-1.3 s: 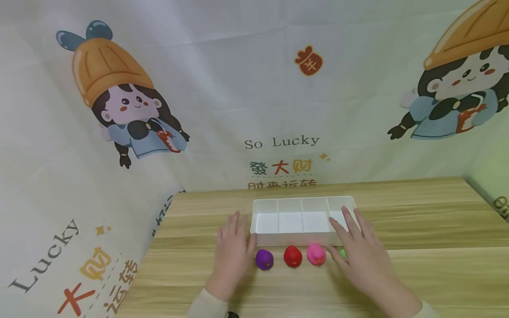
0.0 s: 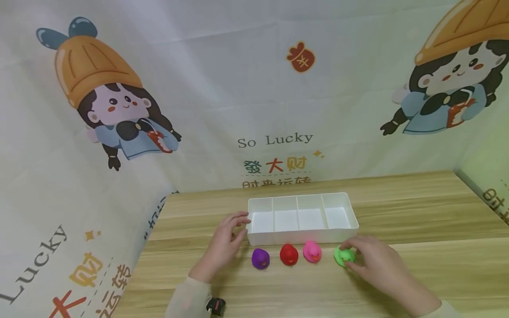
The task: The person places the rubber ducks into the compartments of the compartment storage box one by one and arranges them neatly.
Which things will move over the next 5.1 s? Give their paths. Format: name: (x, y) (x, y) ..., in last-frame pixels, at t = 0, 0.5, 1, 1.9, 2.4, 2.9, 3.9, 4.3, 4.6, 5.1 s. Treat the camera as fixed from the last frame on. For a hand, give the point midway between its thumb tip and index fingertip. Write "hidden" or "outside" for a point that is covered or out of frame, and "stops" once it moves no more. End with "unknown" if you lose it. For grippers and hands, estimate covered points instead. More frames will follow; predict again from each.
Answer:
green rubber duck: (344, 255) (345, 256) (340, 250) (332, 240) (317, 235) (309, 231) (289, 224) (283, 220) (279, 218) (272, 217)
right hand: (330, 250) (330, 251) (326, 244) (316, 234) (305, 230) (297, 226) (278, 220) (271, 217) (268, 214) (262, 213)

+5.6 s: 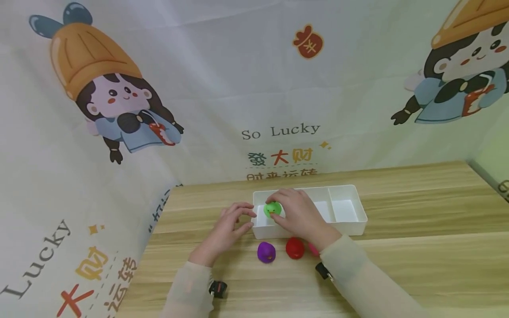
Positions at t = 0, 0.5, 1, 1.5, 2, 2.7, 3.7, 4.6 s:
right hand: (262, 206) (258, 208) (258, 209) (258, 211) (258, 211) (255, 210) (266, 208) (279, 212)

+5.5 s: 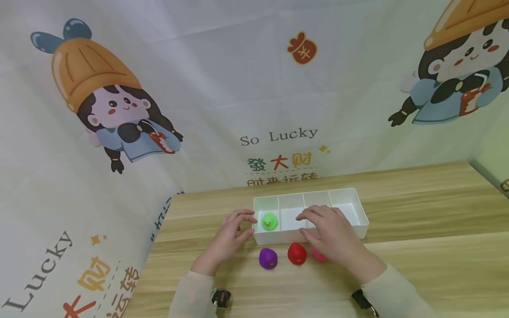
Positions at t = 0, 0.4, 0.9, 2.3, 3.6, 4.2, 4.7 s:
right hand: (290, 220) (295, 223) (301, 228) (310, 243) (311, 245) (309, 245) (306, 245)

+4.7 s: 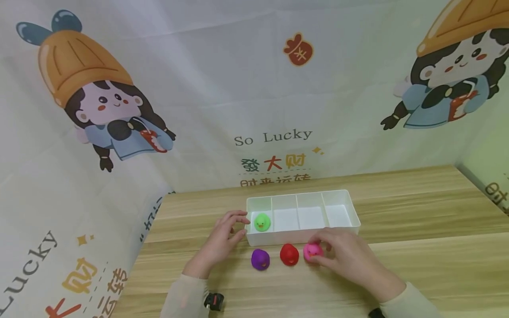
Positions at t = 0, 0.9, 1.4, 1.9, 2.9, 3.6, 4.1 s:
pink rubber duck: (313, 253) (311, 246) (305, 235) (302, 229) (293, 226) (289, 222) (287, 219)
right hand: (299, 246) (298, 240) (292, 232) (289, 226) (282, 221) (278, 217) (276, 215)

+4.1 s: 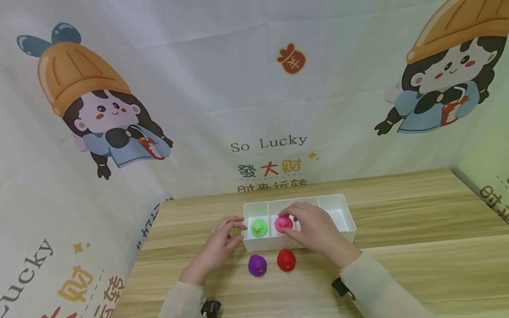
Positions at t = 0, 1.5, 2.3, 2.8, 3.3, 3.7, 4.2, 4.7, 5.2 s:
right hand: (273, 220) (269, 219) (270, 220) (271, 221) (270, 219) (271, 217) (273, 220) (275, 229) (278, 239)

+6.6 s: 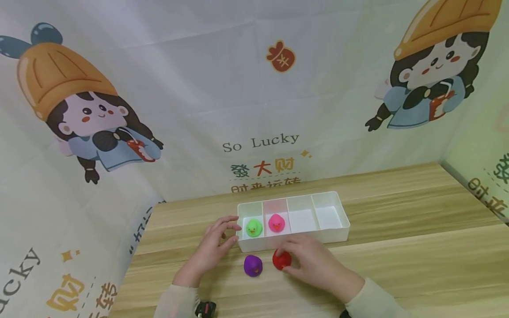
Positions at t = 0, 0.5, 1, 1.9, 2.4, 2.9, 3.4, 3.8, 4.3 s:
red rubber duck: (282, 259) (282, 259) (282, 259) (283, 257) (282, 254) (284, 249) (286, 243) (289, 237) (293, 229)
right hand: (273, 256) (273, 255) (273, 254) (273, 253) (273, 250) (274, 246) (276, 239) (279, 233) (281, 226)

